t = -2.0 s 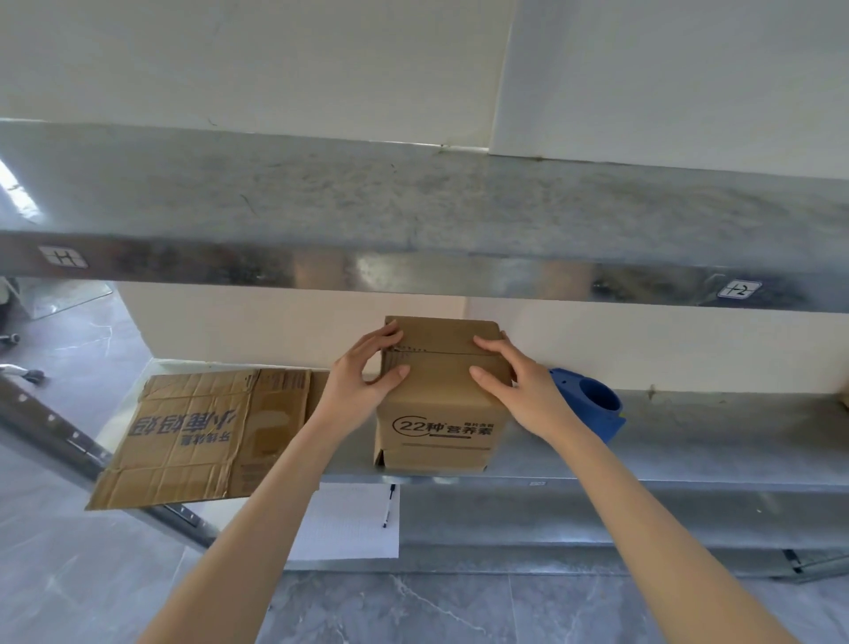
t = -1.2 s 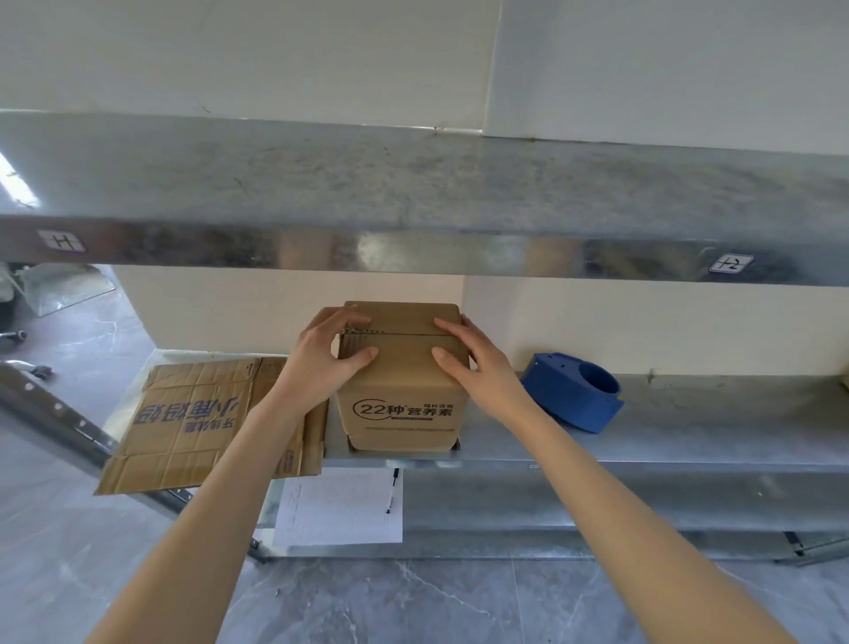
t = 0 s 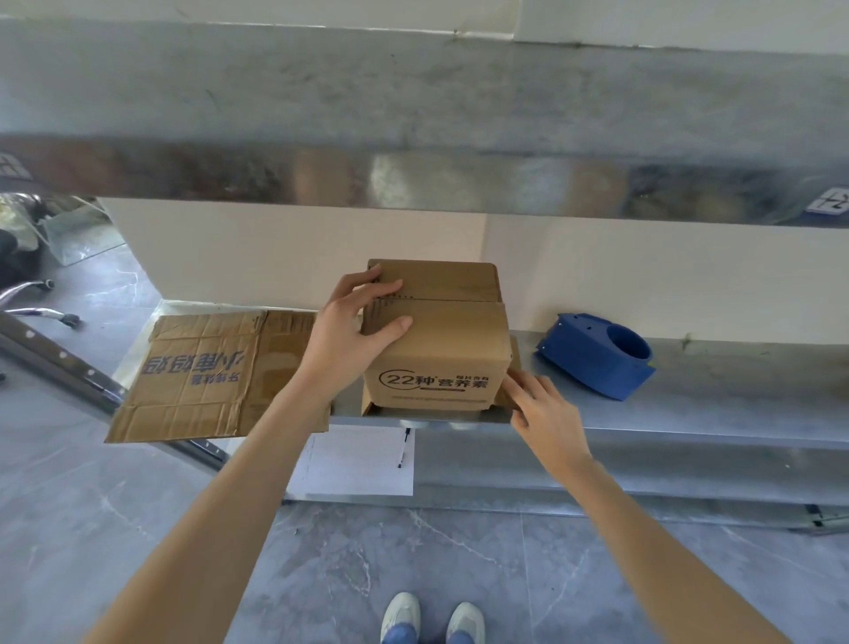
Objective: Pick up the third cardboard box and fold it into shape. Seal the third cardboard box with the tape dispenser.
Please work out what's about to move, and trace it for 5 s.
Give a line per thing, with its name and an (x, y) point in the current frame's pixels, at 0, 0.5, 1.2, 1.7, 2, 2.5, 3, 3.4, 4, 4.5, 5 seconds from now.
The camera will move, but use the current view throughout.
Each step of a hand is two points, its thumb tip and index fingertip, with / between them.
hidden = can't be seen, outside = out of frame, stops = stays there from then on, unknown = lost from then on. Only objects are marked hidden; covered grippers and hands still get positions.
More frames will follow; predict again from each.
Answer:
small brown cardboard box: (436, 337) (462, 357) (464, 356) (464, 356) (473, 354) (474, 352) (477, 355) (474, 355) (473, 358) (467, 366) (465, 367)
blue tape dispenser: (596, 355) (596, 355) (596, 355) (596, 355) (596, 355) (589, 352) (593, 353) (597, 343) (529, 302) (491, 314) (479, 318)
left hand: (406, 319)/(401, 283) (437, 346)/(429, 315) (447, 350)/(440, 320) (452, 345)/(445, 323) (449, 344)/(444, 320) (448, 348)/(442, 321) (448, 349)/(443, 321) (432, 350)/(441, 322) (440, 348)/(435, 323) (436, 349)/(425, 308) (430, 348)/(428, 305)
right hand: (527, 418)/(500, 373) (547, 417)/(512, 386) (460, 348)/(461, 311) (459, 342)/(464, 312) (514, 317)/(507, 301) (584, 360)/(585, 326) (583, 363)/(577, 308) (585, 357)/(589, 302) (520, 324)/(514, 256) (489, 325)/(463, 281) (475, 344)/(448, 290)

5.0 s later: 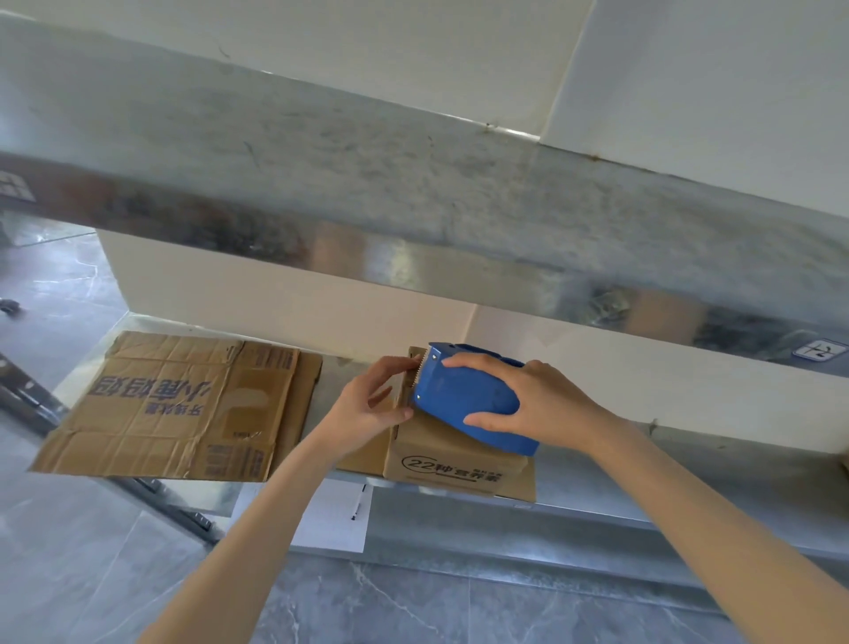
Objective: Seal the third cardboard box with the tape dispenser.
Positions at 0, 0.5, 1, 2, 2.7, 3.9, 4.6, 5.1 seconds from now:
blue tape dispenser: (475, 396) (480, 401) (483, 401) (506, 403) (515, 404) (506, 393) (502, 390) (500, 389)
left hand: (415, 410)/(418, 365) (409, 376)/(442, 352) (412, 379)/(443, 366) (398, 385)/(412, 353) (412, 403)/(412, 363) (399, 379)/(397, 360) (397, 382)/(391, 368) (396, 397)/(384, 392)
right hand: (464, 416)/(445, 359) (469, 427)/(455, 371) (475, 427)/(461, 372) (494, 422)/(478, 366) (483, 403)/(464, 352) (465, 389)/(445, 353) stops

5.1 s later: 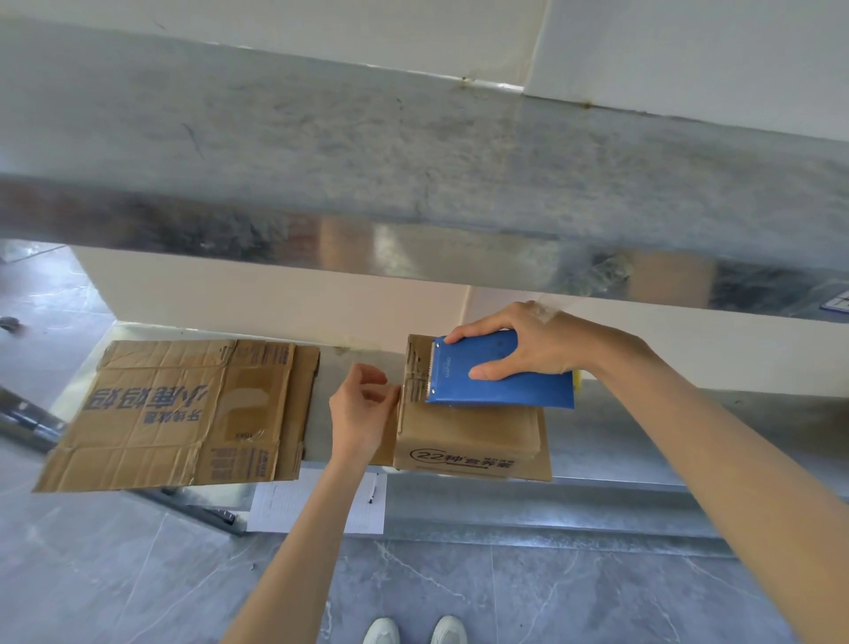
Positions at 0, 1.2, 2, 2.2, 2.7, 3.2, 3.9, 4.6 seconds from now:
small brown cardboard box: (464, 420) (481, 422) (490, 410) (491, 410) (493, 410) (491, 408) stops
blue tape dispenser: (500, 370) (527, 380) (642, 409) (647, 411) (682, 414) (651, 417) (601, 427) (599, 406)
left hand: (397, 383)/(384, 380) (478, 422)/(443, 343) (482, 418)/(478, 351) (528, 421)/(518, 354) (523, 424)/(516, 360) (524, 424)/(514, 364) (527, 425)/(517, 363) (529, 418)/(515, 358)
right hand: (464, 369)/(442, 335) (487, 370)/(460, 337) (603, 404)/(573, 366) (606, 402)/(576, 365) (643, 404)/(613, 368) (607, 409)/(577, 378) (560, 421)/(538, 372) (582, 405)/(596, 366)

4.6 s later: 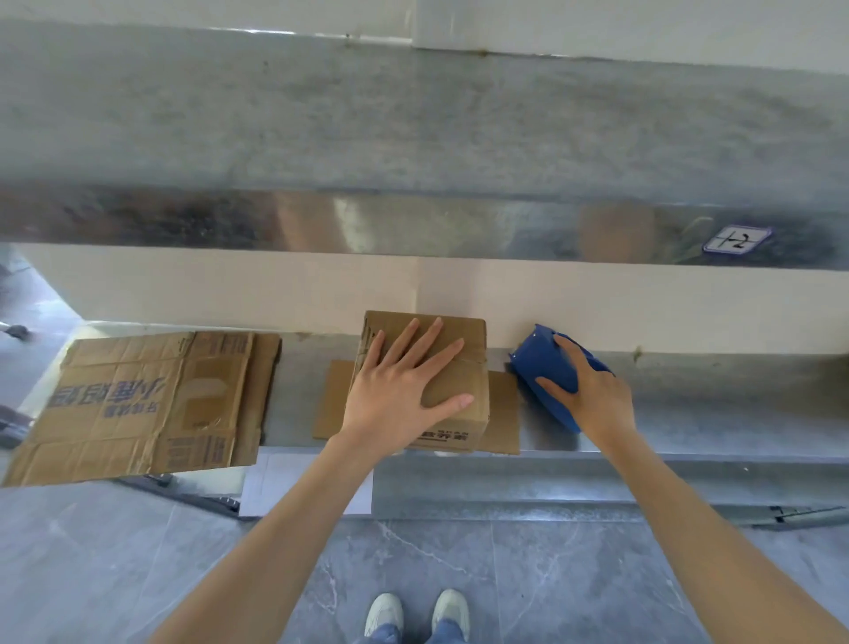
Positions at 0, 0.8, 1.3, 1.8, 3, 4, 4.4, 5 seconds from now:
left hand: (469, 392)/(459, 331) (472, 389)/(450, 332) (457, 388)/(434, 314) (434, 382)/(402, 312) (424, 373)/(391, 311) (403, 383)/(361, 324) (394, 379)/(343, 370) (430, 387)/(371, 379)
right hand: (543, 376)/(558, 336) (553, 355)/(568, 329) (425, 335)/(425, 307) (435, 344)/(441, 304) (422, 358)/(432, 307) (462, 337)/(465, 302) (456, 340)/(452, 309) (468, 358)/(457, 322)

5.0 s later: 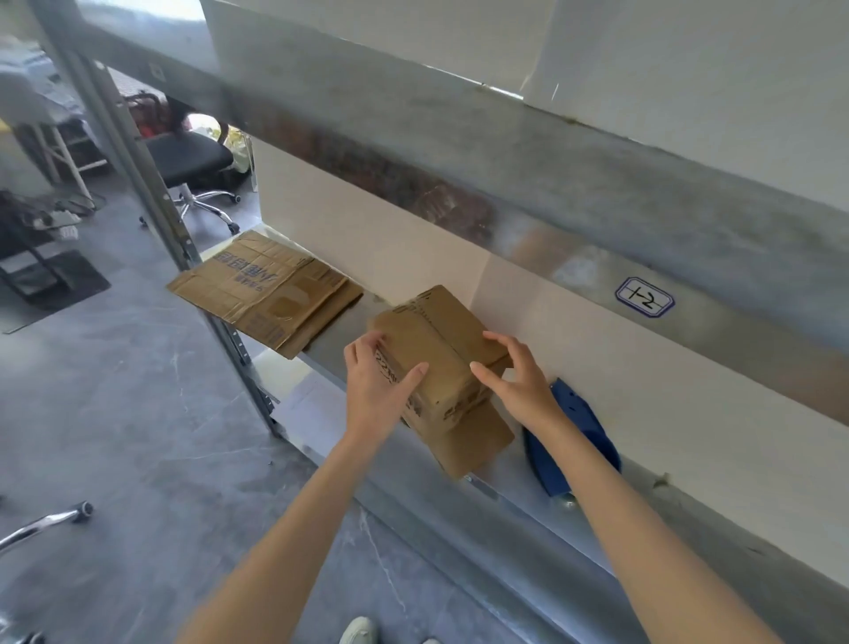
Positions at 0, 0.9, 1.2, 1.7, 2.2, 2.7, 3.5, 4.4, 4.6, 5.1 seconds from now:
blue tape dispenser: (572, 444) (572, 444) (563, 439) (566, 436) (576, 439) (588, 425) (513, 415) (565, 426) (563, 425) (555, 415)
left hand: (427, 364)/(390, 335) (447, 375)/(431, 334) (460, 385)/(446, 332) (448, 382)/(433, 332) (440, 382)/(436, 335) (488, 381)/(498, 340) (430, 374)/(460, 371) (430, 396)/(437, 368) (430, 392)/(439, 369) (431, 390)/(430, 372)
right hand: (471, 363)/(481, 333) (534, 380)/(547, 343) (553, 438)/(572, 403) (558, 448)/(568, 384) (551, 436)/(564, 389) (568, 448)/(574, 384) (500, 439)/(491, 371) (557, 440)/(543, 380) (551, 438)/(539, 379) (541, 429)/(529, 368)

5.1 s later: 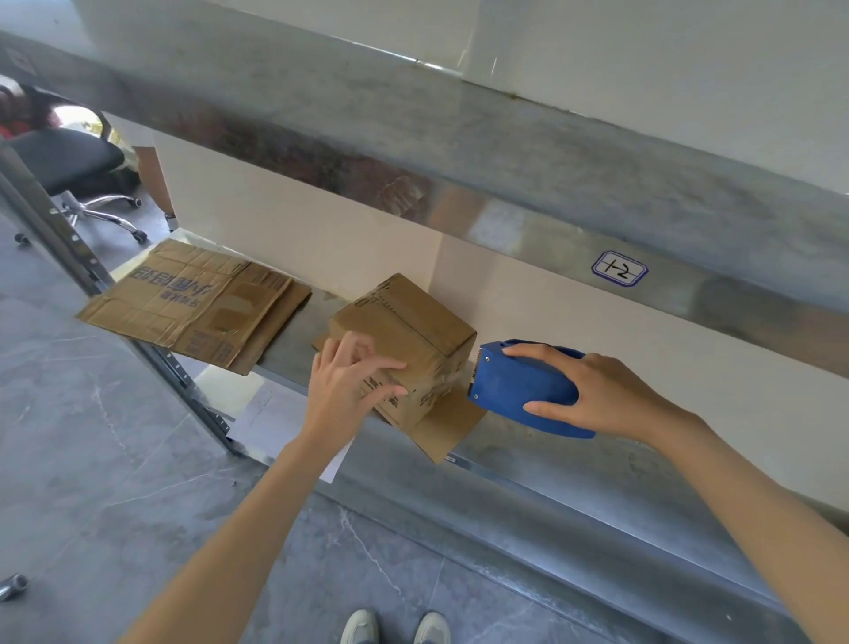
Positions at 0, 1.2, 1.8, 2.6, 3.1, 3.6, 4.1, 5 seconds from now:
small brown cardboard box: (403, 349) (392, 346) (397, 344) (365, 367) (375, 365) stops
blue tape dispenser: (532, 388) (528, 383) (533, 374) (467, 387) (512, 378) (532, 370) (490, 364) (498, 382)
left hand: (407, 384)/(402, 366) (404, 389)/(400, 372) (433, 398)/(432, 346) (375, 418)/(382, 366) stops
right hand: (520, 404)/(502, 347) (521, 397)/(501, 342) (523, 388)/(506, 329) (460, 399)/(430, 348) (509, 390)/(482, 340) (522, 375)/(500, 325) (471, 370)/(456, 318) (486, 383)/(492, 344)

